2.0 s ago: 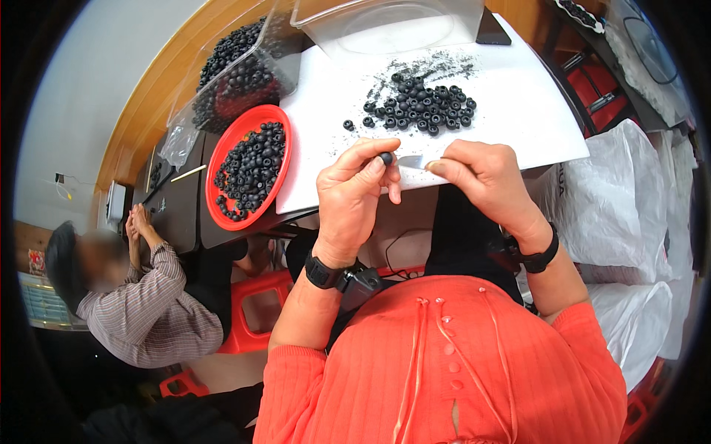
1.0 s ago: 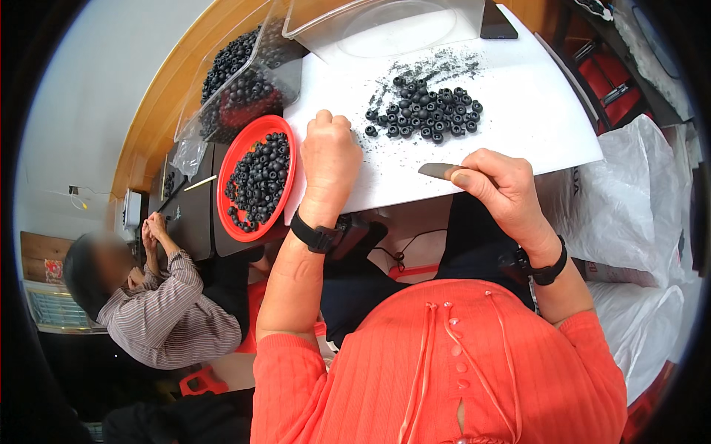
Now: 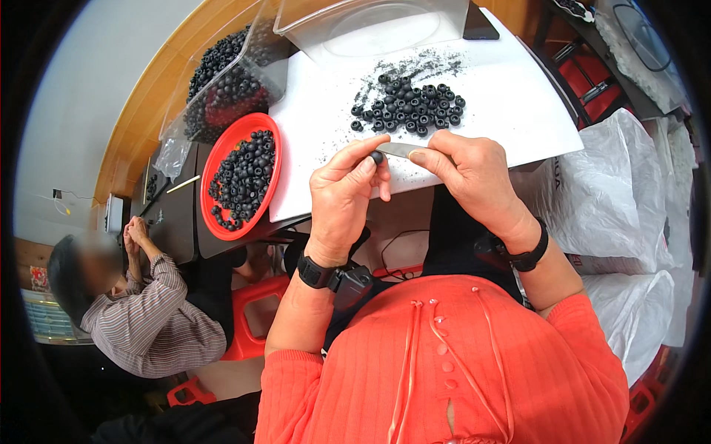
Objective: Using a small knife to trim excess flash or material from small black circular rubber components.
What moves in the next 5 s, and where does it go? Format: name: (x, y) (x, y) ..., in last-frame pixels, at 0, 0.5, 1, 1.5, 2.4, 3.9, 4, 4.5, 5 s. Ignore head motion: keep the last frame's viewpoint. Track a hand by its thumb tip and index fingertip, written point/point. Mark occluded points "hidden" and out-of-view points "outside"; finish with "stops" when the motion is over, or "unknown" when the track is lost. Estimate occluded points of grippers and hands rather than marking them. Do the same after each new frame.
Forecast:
small knife: (404, 151) (403, 153) (400, 161) (410, 154) (406, 154) (416, 149) (424, 147) (426, 150) (438, 155)
small black rubber ring: (377, 158) (376, 160) (372, 161) (378, 159) (378, 161) (364, 167) (323, 170) hidden hidden
left hand: (372, 159)/(384, 136) (372, 162)/(387, 141) (371, 161)/(386, 145) (370, 161)/(385, 137) (372, 163)/(387, 141) (355, 167)/(370, 147) (311, 171)/(320, 151) (318, 151)/(312, 132) (361, 133)/(354, 127)
right hand: (414, 156)/(435, 163) (412, 159)/(435, 165) (412, 164)/(438, 168) (420, 159)/(438, 164) (415, 162)/(438, 168) (427, 156)/(437, 162) (433, 154)/(443, 161) (438, 156)/(444, 162) (447, 159)/(449, 165)

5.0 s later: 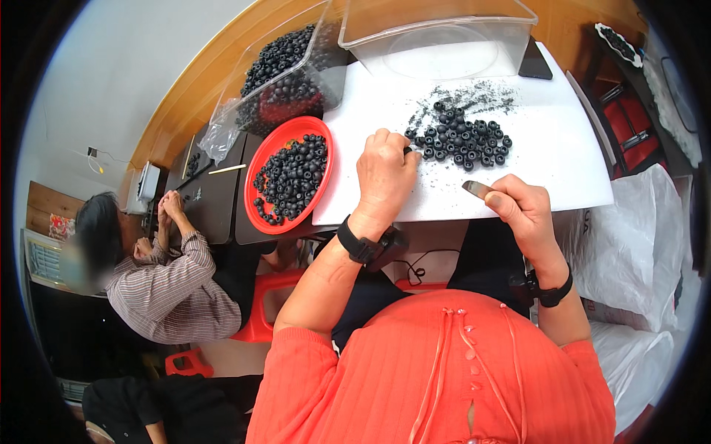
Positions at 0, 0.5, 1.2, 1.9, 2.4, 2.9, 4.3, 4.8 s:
small knife: (479, 190) (490, 193) (490, 194) (486, 201) (483, 194) (439, 183) (434, 181) (433, 182)
small black rubber ring: (407, 150) (370, 157) (372, 157) (383, 158) (394, 159) stops
small black rubber ring: hidden (422, 187) (422, 187) (420, 180) (403, 182) stops
left hand: (410, 153)/(404, 146) (357, 201)/(353, 186) (370, 164)/(370, 155) (416, 186)/(418, 177) (399, 185)/(410, 172) (398, 185)/(414, 169) stops
right hand: (487, 196)/(488, 200) (492, 196)/(494, 202) (492, 199)/(495, 203) (491, 206)/(488, 206) (486, 200)/(487, 202) (449, 192)/(464, 198) (441, 187)/(462, 197) (440, 189)/(463, 198)

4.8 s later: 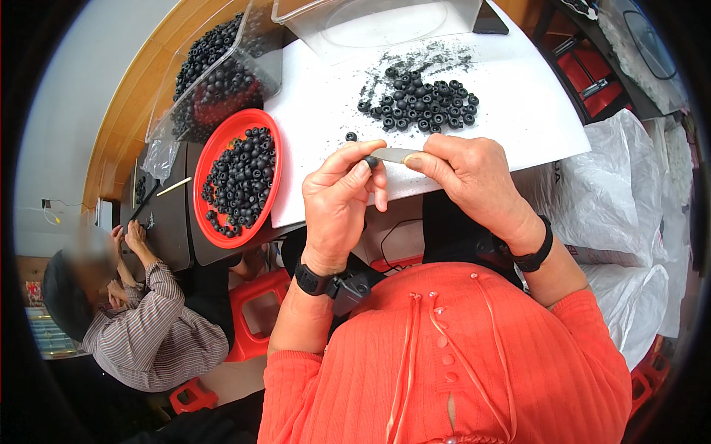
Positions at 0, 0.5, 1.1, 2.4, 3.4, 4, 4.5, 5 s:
small knife: (399, 155) (398, 159) (403, 152) (436, 163) (434, 154) (433, 167) (434, 166) (435, 157)
small black rubber ring: (351, 137) (351, 137) (351, 137) (342, 137) (268, 156) hidden hidden hidden
small black rubber ring: hidden hidden hidden hidden hidden (361, 108) (361, 154) (355, 148)
left hand: (364, 163)/(379, 140) (364, 165)/(378, 144) (368, 162)/(383, 139) (338, 140)/(339, 130) (270, 165)/(267, 148) (355, 115)/(359, 103) (350, 161)/(360, 144) (362, 149)/(354, 140)
right hand: (409, 161)/(435, 168) (408, 166)/(435, 169) (416, 159)/(434, 166) (448, 169)/(448, 172) (444, 161)/(449, 167) (446, 172)/(446, 175) (447, 174)/(446, 174) (446, 166)/(446, 168)

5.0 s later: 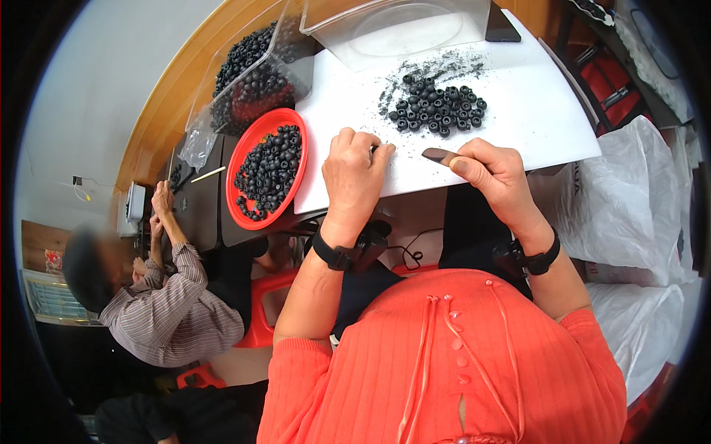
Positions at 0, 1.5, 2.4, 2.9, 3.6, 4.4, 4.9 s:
small knife: (442, 157) (442, 158) (428, 159) (414, 158) (413, 161) (448, 150) (454, 155)
small black rubber ring: (374, 148) hidden (386, 165) (387, 164) (387, 166) (267, 157) hidden
left hand: (381, 149)/(373, 141) (362, 152)/(363, 149) (380, 167)/(390, 153) (382, 168)/(394, 144) (382, 167)/(396, 148) (275, 161)/(273, 141) (398, 134)/(398, 121)
right hand: (451, 164)/(454, 168) (451, 165)/(454, 169) (431, 166)/(447, 169) (422, 164)/(446, 169) (420, 167)/(446, 171) (456, 158)/(458, 167) (464, 162)/(460, 170)

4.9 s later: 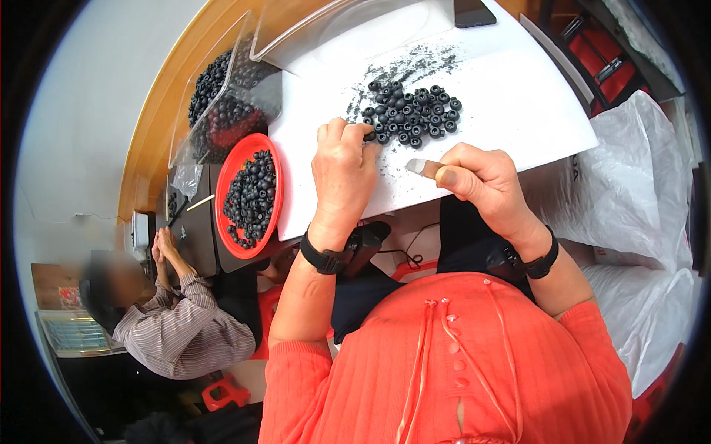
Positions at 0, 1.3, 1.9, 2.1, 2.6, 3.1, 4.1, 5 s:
small knife: (427, 169) (392, 178) (390, 177) (388, 179) (389, 178) (388, 186) (426, 174) (425, 176)
small black rubber ring: (369, 137) (369, 186) (367, 186) (366, 188) (364, 186) (361, 187) hidden hidden
small black rubber ring: hidden hidden hidden hidden hidden hidden (354, 120) (357, 161)
left hand: (371, 146)/(369, 133) (360, 192)/(371, 170) (356, 191)/(368, 164) (355, 190)/(367, 166) (354, 190)/(369, 164) (353, 191)/(368, 168) (348, 131)/(349, 116) (355, 167)/(356, 155)
right hand: (436, 177)/(436, 183) (400, 184)/(426, 184) (400, 183)/(426, 184) (399, 184)/(426, 186) (398, 184)/(426, 186) (398, 190)/(429, 188) (436, 179)/(438, 184) (434, 182)/(437, 184)

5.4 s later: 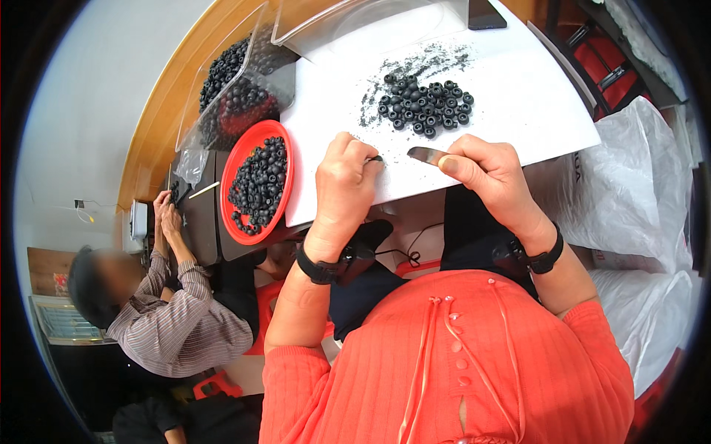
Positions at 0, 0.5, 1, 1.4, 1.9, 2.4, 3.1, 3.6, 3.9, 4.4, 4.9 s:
small knife: (430, 157) (417, 156) (406, 160) (403, 161) (404, 163) (405, 166) (407, 170) (431, 149) (456, 136) (459, 150) (455, 148)
small black rubber ring: (377, 159) (378, 164) (377, 169) (379, 169) (379, 172) (380, 174) (380, 167) (267, 174) hidden hidden hidden
left hand: (373, 162)/(372, 153) (376, 169)/(380, 152) (372, 171)/(382, 148) (373, 173)/(384, 148) (373, 172)/(385, 150) (375, 175)/(387, 156) (374, 173)/(387, 149) (264, 176)/(264, 158) (301, 161)/(295, 148) (389, 137)/(393, 127) (387, 146)/(380, 138)
right hand: (441, 165)/(445, 169) (428, 165)/(442, 168) (415, 166)/(438, 169) (413, 168)/(437, 169) (414, 169)/(440, 171) (415, 174)/(441, 174) (418, 175)/(443, 176) (441, 158)/(449, 164) (463, 148)/(460, 163) (467, 156)/(462, 167) (466, 154)/(462, 168)

